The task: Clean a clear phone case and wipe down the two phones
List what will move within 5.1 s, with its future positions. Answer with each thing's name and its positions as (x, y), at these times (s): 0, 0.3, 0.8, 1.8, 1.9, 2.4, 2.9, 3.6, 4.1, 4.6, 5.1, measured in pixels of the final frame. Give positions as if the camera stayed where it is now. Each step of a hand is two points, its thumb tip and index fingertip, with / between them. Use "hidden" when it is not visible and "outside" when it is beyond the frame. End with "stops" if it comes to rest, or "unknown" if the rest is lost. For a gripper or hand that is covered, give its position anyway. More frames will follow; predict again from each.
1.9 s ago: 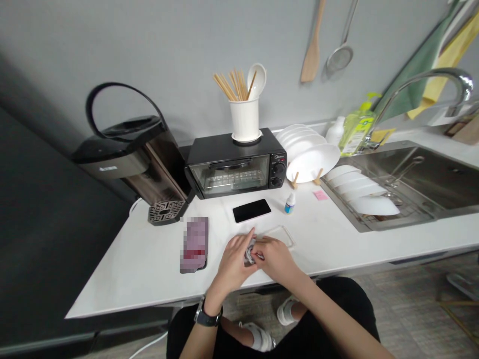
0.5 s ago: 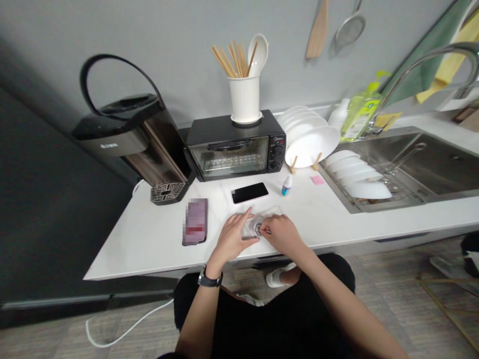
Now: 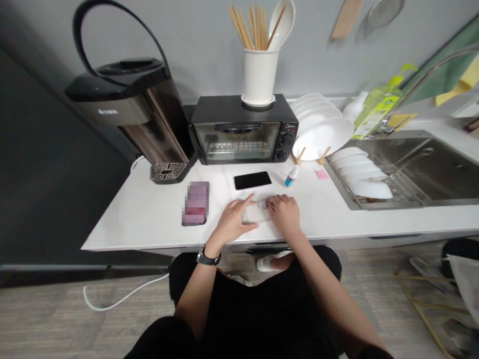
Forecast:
small grey cleaning cloth: (265, 204) (249, 214) (273, 203) (256, 207) (248, 214) (282, 206) (250, 213) (247, 214) (281, 205) (251, 213) (267, 204)
right hand: (270, 203)/(269, 206) (253, 217)/(252, 223) (277, 203)/(276, 205) (260, 207)/(258, 210) (252, 214)/(250, 217) (290, 207)/(288, 212) (253, 216)/(254, 222) (252, 209)/(251, 213) (288, 206)/(287, 211) (257, 218)/(256, 225) (272, 204)/(270, 208)

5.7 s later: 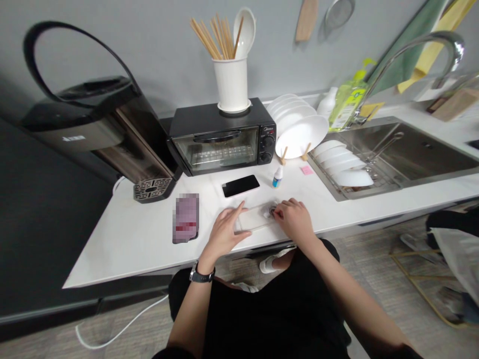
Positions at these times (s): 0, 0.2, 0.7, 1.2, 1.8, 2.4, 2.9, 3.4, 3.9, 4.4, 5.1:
small grey cleaning cloth: (269, 211) (263, 207) (250, 220) (242, 218) (269, 206) (252, 219) (238, 221) (272, 206) (242, 221) (250, 208) (256, 208)
right hand: (276, 212)/(275, 218) (269, 206)/(267, 209) (261, 222)/(261, 227) (244, 215)/(244, 219) (277, 206)/(277, 209) (262, 220)/(262, 226) (244, 219)/(245, 224) (279, 207)/(278, 212) (247, 223)/(246, 228) (255, 209)/(251, 212) (262, 206)/(261, 209)

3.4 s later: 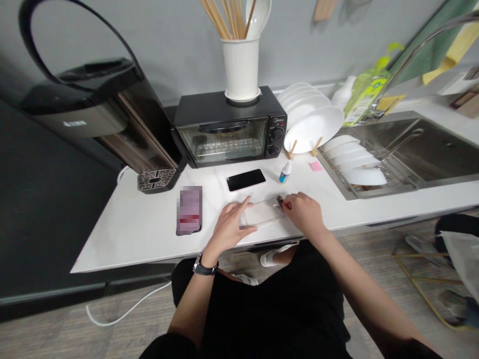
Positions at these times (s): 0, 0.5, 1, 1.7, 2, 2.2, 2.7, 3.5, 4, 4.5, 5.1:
clear phone case: (265, 210) (265, 209) (263, 209) (264, 209) (264, 208) (263, 208) (263, 209) (263, 207) (253, 202) (261, 210) (259, 210)
small grey cleaning cloth: (278, 202) (246, 216) (255, 203) (261, 203) (245, 215) (265, 208) (242, 217) (243, 216) (302, 213) (291, 208) (288, 204)
left hand: (256, 227)/(254, 193) (253, 227)/(251, 195) (253, 226)/(252, 195) (254, 226)/(252, 195) (253, 227)/(250, 195) (254, 227)/(251, 194) (252, 224)/(250, 192) (253, 225)/(249, 192) (240, 217)/(241, 192) (246, 217)/(252, 206) (248, 217)/(253, 212)
right hand: (285, 204)/(284, 208) (251, 218)/(250, 223) (260, 204)/(256, 207) (268, 201)/(266, 204) (250, 221)/(251, 223) (275, 211)/(274, 214) (245, 214)/(245, 217) (250, 215)/(249, 216) (310, 204)/(313, 211) (297, 205)/(294, 202) (288, 201)/(279, 194)

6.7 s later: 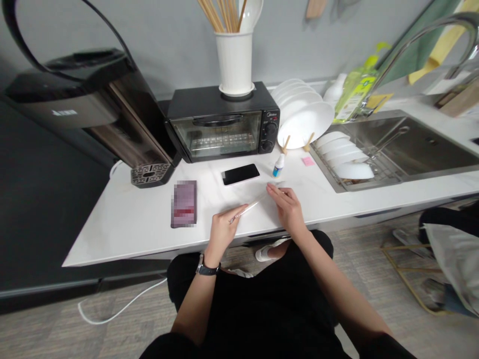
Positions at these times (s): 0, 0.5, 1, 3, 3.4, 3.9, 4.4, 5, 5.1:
small grey cleaning cloth: (278, 187) (247, 205) (263, 195) (240, 208) (272, 186) (248, 202) (271, 189) (274, 190) (280, 186)
left hand: (240, 214)/(248, 206) (236, 213)/(239, 224) (240, 214)/(248, 210) (233, 215)/(238, 226) (241, 214)/(250, 206) (235, 214)/(242, 222) (240, 214)/(249, 208) stops
right hand: (277, 200)/(264, 187) (245, 227)/(232, 215) (262, 213)/(250, 196) (242, 227)/(220, 221) (276, 201)/(260, 188) (251, 223)/(233, 213) (271, 209)/(260, 191) (273, 210)/(258, 194) (279, 205)/(266, 187)

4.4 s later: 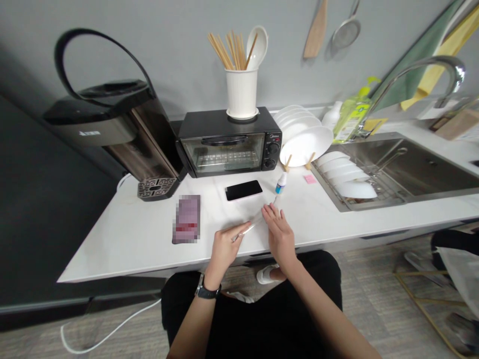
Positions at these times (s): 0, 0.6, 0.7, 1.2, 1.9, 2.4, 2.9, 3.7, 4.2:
small grey cleaning cloth: (274, 206) (278, 207) (283, 203) (252, 221) (251, 222) (281, 205) (248, 222) (245, 223) (276, 205)
left hand: (243, 231)/(252, 226) (243, 231)/(252, 228) (244, 231)/(252, 225) (234, 230)/(240, 244) (237, 230)/(242, 241) (244, 230)/(251, 224) (238, 230)/(242, 241) (239, 231)/(241, 244) (244, 230)/(251, 225)
right hand: (274, 227)/(264, 209) (277, 228)/(261, 211) (283, 223)/(269, 204) (247, 245)/(225, 234) (250, 242)/(236, 228) (284, 223)/(271, 206) (252, 241)/(233, 232) (249, 243)/(230, 234) (274, 227)/(264, 207)

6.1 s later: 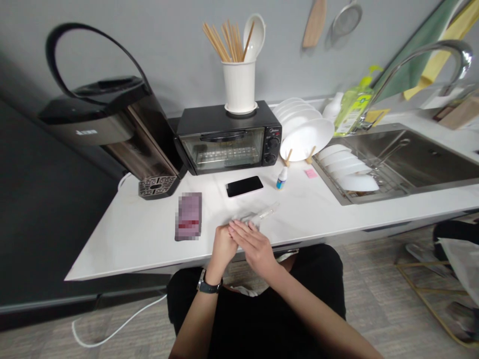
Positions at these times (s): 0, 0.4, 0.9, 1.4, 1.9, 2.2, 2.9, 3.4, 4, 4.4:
clear phone case: (256, 217) (258, 218) (257, 220) (258, 220) (259, 218) (256, 217) (249, 216) (258, 203) stops
small grey cleaning cloth: (247, 220) (282, 199) (261, 217) (253, 221) (283, 200) (253, 221) (263, 216) (284, 204) (253, 205) (265, 205)
left hand: (240, 226)/(243, 239) (248, 226)/(255, 221) (244, 227)/(248, 234) (241, 226)/(245, 239) (249, 227)/(256, 222) (239, 225)/(241, 240) (243, 212)/(241, 209) (257, 210)/(262, 196) (255, 215)/(262, 215) (256, 211)/(263, 202)
right hand: (247, 239)/(226, 229) (284, 219)/(269, 203) (263, 233)/(246, 221) (254, 240)/(239, 226) (282, 221)/(265, 203) (248, 240)/(233, 227) (273, 218)/(261, 200) (285, 208)/(281, 188) (262, 226)/(245, 217) (272, 211)/(265, 192)

